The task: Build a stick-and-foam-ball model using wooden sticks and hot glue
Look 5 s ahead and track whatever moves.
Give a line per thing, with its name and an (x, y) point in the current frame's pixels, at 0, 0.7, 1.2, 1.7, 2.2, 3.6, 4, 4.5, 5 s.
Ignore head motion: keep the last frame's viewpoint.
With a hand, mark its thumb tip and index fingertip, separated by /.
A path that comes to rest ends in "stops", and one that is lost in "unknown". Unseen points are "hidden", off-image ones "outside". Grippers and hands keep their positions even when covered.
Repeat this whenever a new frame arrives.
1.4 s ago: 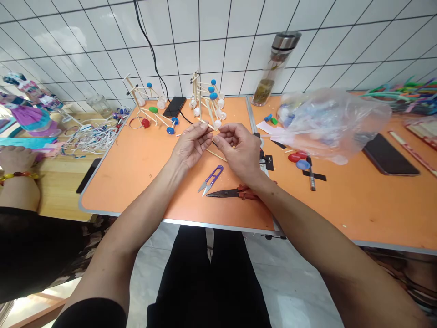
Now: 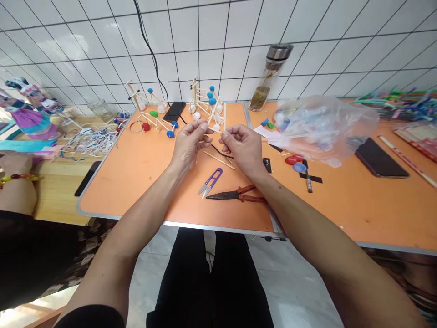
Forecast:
left hand: (212, 121)/(207, 123) (207, 120)/(203, 128) (208, 116)/(205, 128) (215, 126)/(207, 134) (217, 127)/(209, 134) (222, 127)/(211, 137) (218, 127)/(209, 136) (223, 130)/(213, 138) (224, 131)/(213, 139)
right hand: (218, 130)/(223, 136) (213, 139)/(222, 142) (216, 135)/(224, 141) stops

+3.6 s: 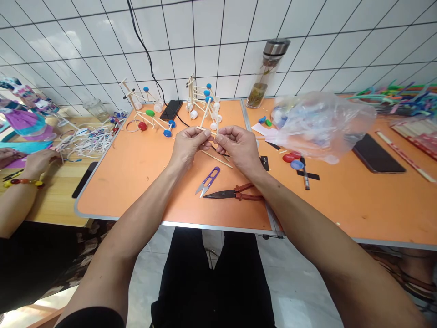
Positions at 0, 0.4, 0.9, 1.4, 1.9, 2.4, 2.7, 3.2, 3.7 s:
left hand: (218, 126)/(208, 136) (214, 126)/(206, 135) (219, 128)/(209, 137) (220, 129)/(210, 138) (215, 125)/(206, 133) (226, 131)/(215, 141) (211, 121)/(206, 132) (200, 109)/(202, 125) (207, 119)/(202, 127)
right hand: (211, 133)/(218, 137) (214, 135)/(217, 134) (212, 132)/(217, 137) (212, 133)/(217, 140) (211, 137)/(221, 130) (219, 140)/(218, 142) (219, 135)/(223, 138) (215, 132)/(222, 139) (214, 135)/(222, 140)

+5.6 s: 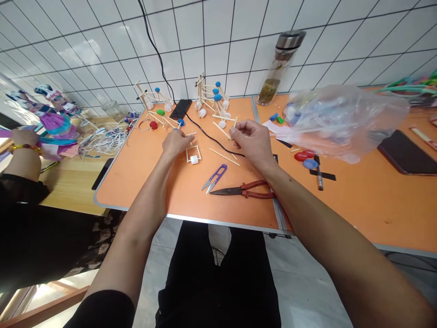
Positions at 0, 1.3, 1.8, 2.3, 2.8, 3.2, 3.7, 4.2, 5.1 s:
U-shaped wooden stick frame: (227, 126) (220, 133) stops
wooden stick frame with white ball: hidden (195, 137) (203, 138) stops
right hand: (224, 126)/(234, 134) (221, 135)/(228, 139) (220, 135)/(228, 139) stops

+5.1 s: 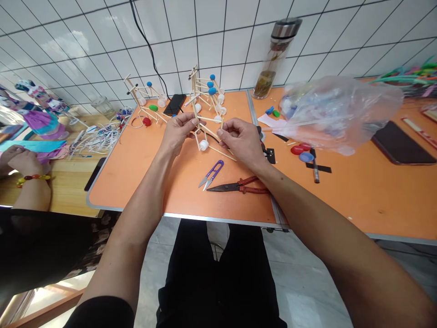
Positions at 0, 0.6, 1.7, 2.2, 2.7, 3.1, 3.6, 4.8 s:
wooden stick frame with white ball: (201, 133) (200, 133) (195, 135) (193, 135) (192, 134) (192, 134) (192, 134) (186, 147)
left hand: (204, 117)/(200, 120) (203, 116)/(201, 119) (202, 117)/(201, 121) (203, 117)/(202, 119) (202, 118)/(201, 121) (202, 119)/(201, 122) (202, 119)/(201, 121) (190, 136)/(189, 135)

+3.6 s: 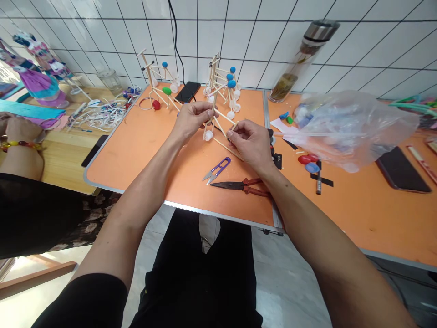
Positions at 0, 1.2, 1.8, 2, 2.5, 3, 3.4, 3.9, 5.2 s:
U-shaped wooden stick frame: (225, 124) (228, 122) (237, 116) (237, 116) (232, 115) (238, 111) (236, 112) (236, 111) (215, 105)
wooden stick frame with white ball: (210, 123) (196, 137) (199, 145) stops
left hand: (218, 110)/(216, 113) (199, 127)/(199, 125) (219, 132)/(222, 125) (237, 136)/(231, 129) (236, 126)/(224, 125) (236, 126)/(226, 120) (235, 120)/(222, 122) (232, 115)/(221, 118) (220, 102)/(209, 113)
right hand: (224, 131)/(232, 137) (224, 127)/(235, 135) (234, 118)/(239, 126) (236, 118)/(239, 126) (238, 116)/(240, 121) (246, 111)/(246, 119) (241, 113)/(242, 121) (237, 115)/(240, 123) (264, 148)/(263, 149)

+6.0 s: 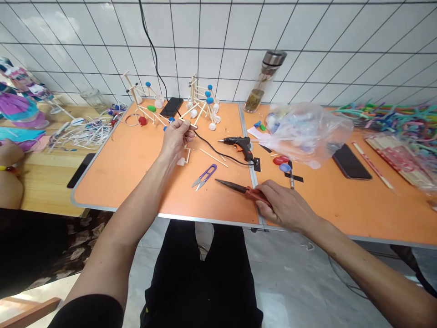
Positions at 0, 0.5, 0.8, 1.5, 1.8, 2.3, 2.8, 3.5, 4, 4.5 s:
U-shaped wooden stick frame: (190, 118) (193, 116) (203, 123) (206, 126) stops
red-handled pliers: (247, 191) (237, 118) (231, 127) (229, 128) stops
left hand: (194, 117)/(188, 126) (196, 116)/(190, 124) (205, 121)/(197, 130) (207, 123)/(199, 131) (208, 123)/(199, 131) stops
right hand: (257, 197)/(255, 194) (230, 127)/(228, 136) (226, 136)/(224, 137) (226, 138)/(222, 137) (227, 140)/(222, 137) (227, 141)/(223, 137) (227, 141)/(222, 138) (227, 142)/(223, 137) (226, 141)/(223, 141) (226, 141)/(228, 147)

